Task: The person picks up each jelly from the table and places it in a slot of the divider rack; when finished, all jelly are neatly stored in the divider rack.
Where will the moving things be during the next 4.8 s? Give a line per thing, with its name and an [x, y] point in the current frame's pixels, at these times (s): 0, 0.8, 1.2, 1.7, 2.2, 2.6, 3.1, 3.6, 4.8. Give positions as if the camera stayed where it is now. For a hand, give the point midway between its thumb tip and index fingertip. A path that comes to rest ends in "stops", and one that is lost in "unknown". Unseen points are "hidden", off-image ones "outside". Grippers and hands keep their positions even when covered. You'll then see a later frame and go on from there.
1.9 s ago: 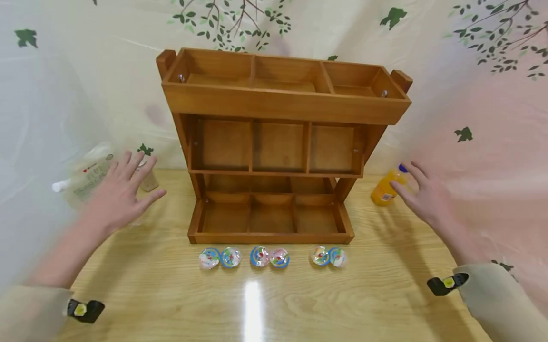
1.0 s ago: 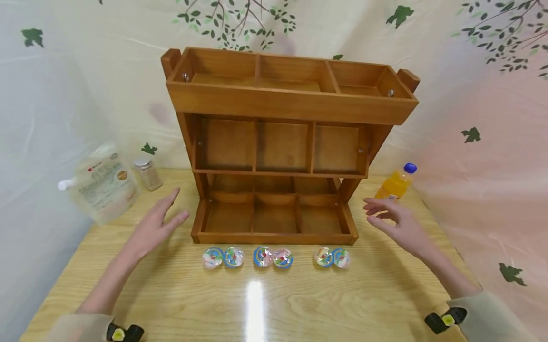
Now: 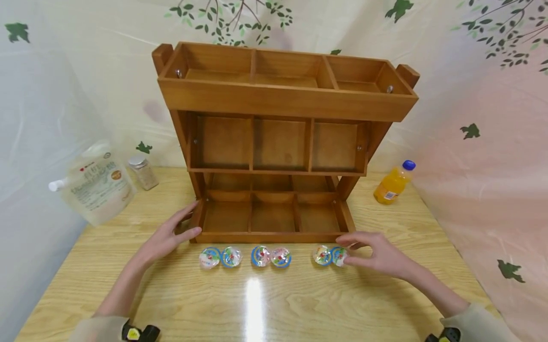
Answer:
white jelly cup with blue lid: [340, 256] [340, 256] [341, 257] [344, 255] [345, 249] [341, 232] [313, 209] [273, 203] [216, 208]
right hand: [342, 250] [339, 259] [338, 259] [341, 257] [342, 251] [339, 234] [310, 211] [269, 205] [214, 211]

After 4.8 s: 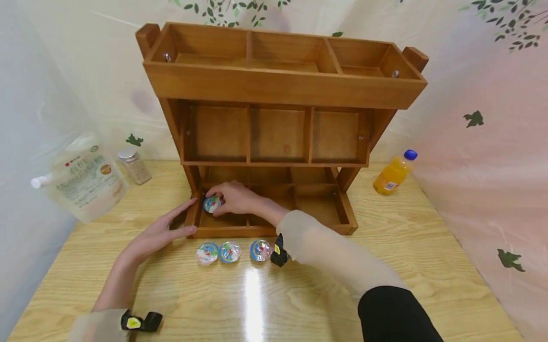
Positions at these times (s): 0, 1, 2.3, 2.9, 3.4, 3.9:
yellow jelly cup with blue lid: [324, 249] [324, 249] [324, 249] [324, 250] [324, 249] [318, 227]
right hand: [210, 206] [253, 207] [317, 252] [320, 257] [321, 255] [312, 230]

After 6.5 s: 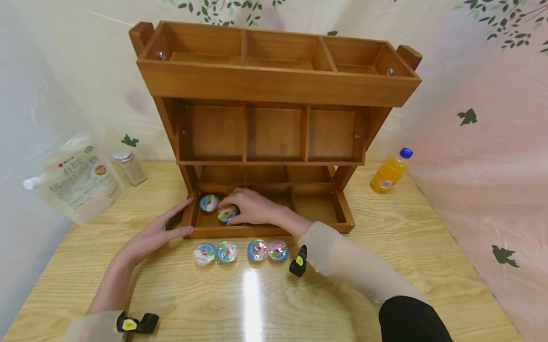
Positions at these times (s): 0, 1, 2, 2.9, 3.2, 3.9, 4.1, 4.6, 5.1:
pink jelly cup with blue lid: [278, 251] [278, 251] [278, 251] [278, 250] [278, 251] [282, 251] [282, 247] [283, 226] [271, 209]
right hand: [223, 217] [226, 212] [270, 237] [275, 256] [276, 256] [277, 257] [278, 252] [279, 230] [268, 211]

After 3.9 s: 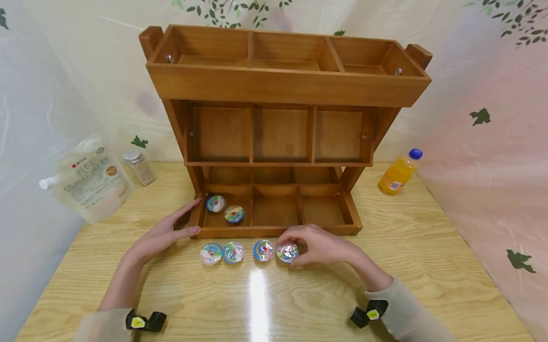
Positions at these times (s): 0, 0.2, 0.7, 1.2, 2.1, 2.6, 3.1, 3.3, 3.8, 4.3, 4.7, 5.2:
pink jelly cup with blue lid: [288, 252] [288, 248] [289, 227] [278, 210] [264, 208] [264, 210] stops
right hand: [283, 258] [284, 253] [285, 231] [275, 212] [261, 209] [261, 212] [260, 213] [260, 211] [264, 202] [263, 229] [261, 241] [260, 253]

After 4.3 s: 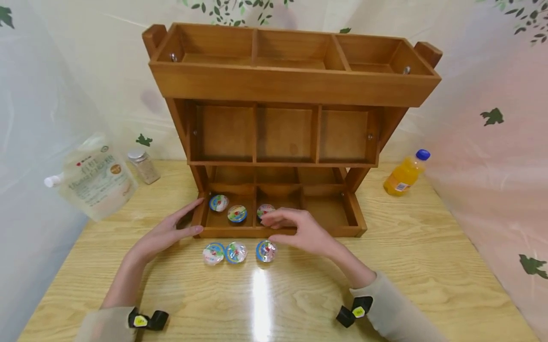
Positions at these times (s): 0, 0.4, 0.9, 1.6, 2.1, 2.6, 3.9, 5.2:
pink jelly cup with blue lid: [266, 251] [266, 251] [266, 251] [266, 252] [268, 253] [275, 241] [293, 196] [285, 202]
right hand: [266, 229] [264, 242] [263, 253] [263, 258] [264, 256] [272, 244] [289, 197] [281, 206]

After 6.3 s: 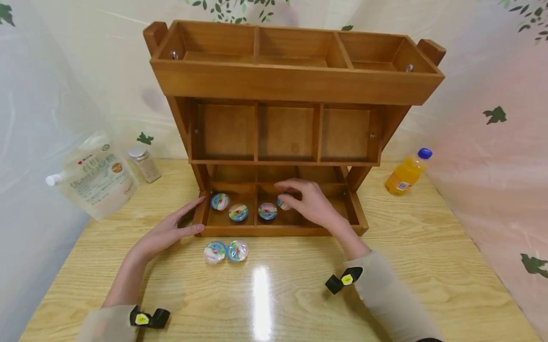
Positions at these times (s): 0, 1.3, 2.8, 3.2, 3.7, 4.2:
white jelly cup with blue lid: [237, 251] [237, 251] [237, 252] [238, 251] [250, 237] [278, 217]
right hand: [278, 193] [234, 246] [234, 254] [235, 254] [247, 240] [273, 219]

